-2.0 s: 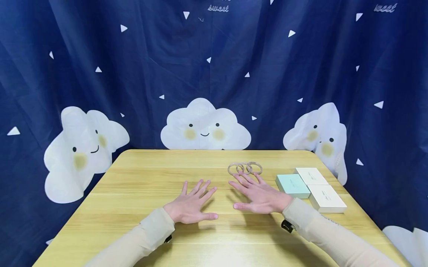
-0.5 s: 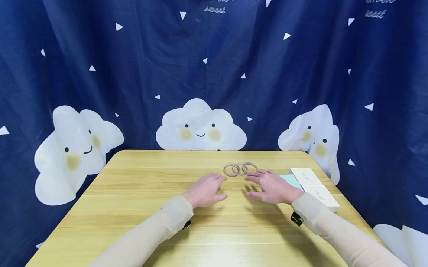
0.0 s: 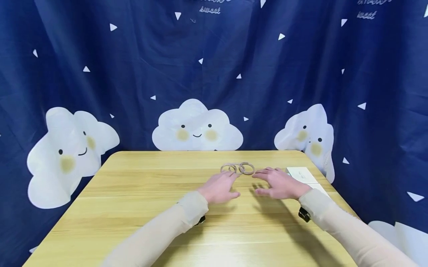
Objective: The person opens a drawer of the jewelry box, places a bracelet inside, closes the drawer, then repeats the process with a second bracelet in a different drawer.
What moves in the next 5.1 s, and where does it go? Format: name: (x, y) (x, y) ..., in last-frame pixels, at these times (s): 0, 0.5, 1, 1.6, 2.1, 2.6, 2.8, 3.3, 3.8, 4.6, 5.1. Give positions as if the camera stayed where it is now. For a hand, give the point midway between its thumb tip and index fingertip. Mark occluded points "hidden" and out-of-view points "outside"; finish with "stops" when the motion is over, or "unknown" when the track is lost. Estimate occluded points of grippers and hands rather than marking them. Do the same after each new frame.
mint green jewelry box with sliding drawer: (283, 184) (283, 184) (283, 184) (283, 184) (289, 186) (290, 185) (289, 185) (288, 184) (286, 186) (269, 185) (261, 184)
left hand: (239, 184) (250, 183) (260, 182) (270, 181) (276, 183) (278, 184) (278, 185) (278, 185) (276, 185) (263, 183) (254, 182)
right hand: (253, 184) (261, 183) (267, 184) (277, 185) (280, 185) (283, 186) (283, 186) (282, 185) (280, 185) (268, 184) (258, 185)

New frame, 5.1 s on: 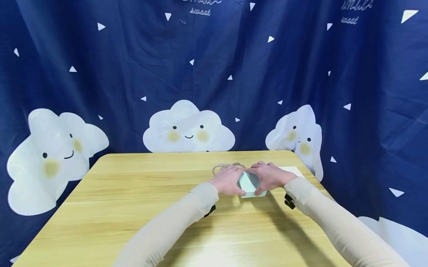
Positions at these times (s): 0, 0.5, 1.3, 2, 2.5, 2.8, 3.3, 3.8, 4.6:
mint green jewelry box with sliding drawer: (251, 185) (240, 186) (226, 188) (211, 188) (202, 189) (199, 190) (193, 192) (191, 194) (189, 193)
left hand: (245, 182) (235, 182) (220, 184) (205, 186) (195, 186) (191, 187) (185, 190) (182, 192) (180, 191)
right hand: (249, 185) (238, 185) (224, 187) (208, 187) (200, 188) (196, 189) (191, 192) stops

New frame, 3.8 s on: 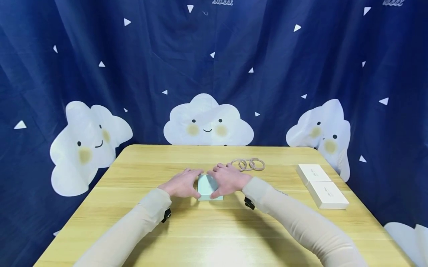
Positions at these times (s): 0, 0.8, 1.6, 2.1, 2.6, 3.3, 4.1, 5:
left hand: (201, 184) (199, 184) (198, 183) (205, 171) (209, 171) stops
right hand: (207, 186) (210, 186) (205, 185) (216, 180) (222, 178) (225, 180) (224, 182) (218, 189)

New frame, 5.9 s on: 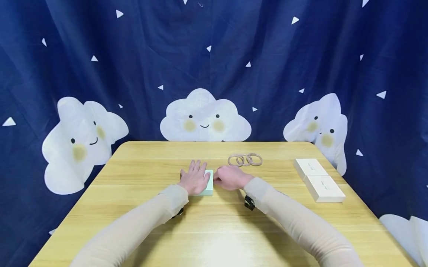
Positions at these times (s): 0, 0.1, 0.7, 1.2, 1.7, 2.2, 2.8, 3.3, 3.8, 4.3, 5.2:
right hand: (215, 185) (216, 185) (216, 186) (219, 185) (218, 184) (220, 183) (228, 183) (233, 185) (235, 184) (238, 184) (233, 173)

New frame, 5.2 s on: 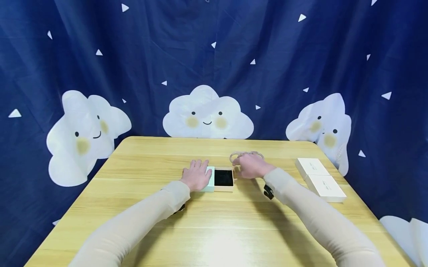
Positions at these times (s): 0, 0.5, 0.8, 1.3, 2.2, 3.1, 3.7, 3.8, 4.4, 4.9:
pale pink bangle bracelet: (237, 158) (237, 158) (237, 158) (237, 158) (237, 158) (235, 159) (233, 159) (233, 160) (231, 163) (229, 166)
right hand: (235, 171) (232, 164) (230, 162) (230, 161) (232, 161) (229, 160) (226, 160) (227, 160) (226, 163) (225, 169)

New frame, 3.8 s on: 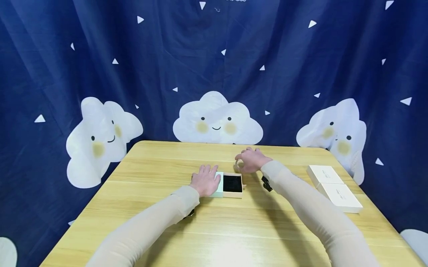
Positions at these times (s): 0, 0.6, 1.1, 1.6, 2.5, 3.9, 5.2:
pale pink bangle bracelet: (241, 165) (240, 168) (238, 171) (235, 176) (231, 181) stops
right hand: (235, 165) (235, 168) (234, 174) (232, 179) (228, 184) (226, 184) (233, 183)

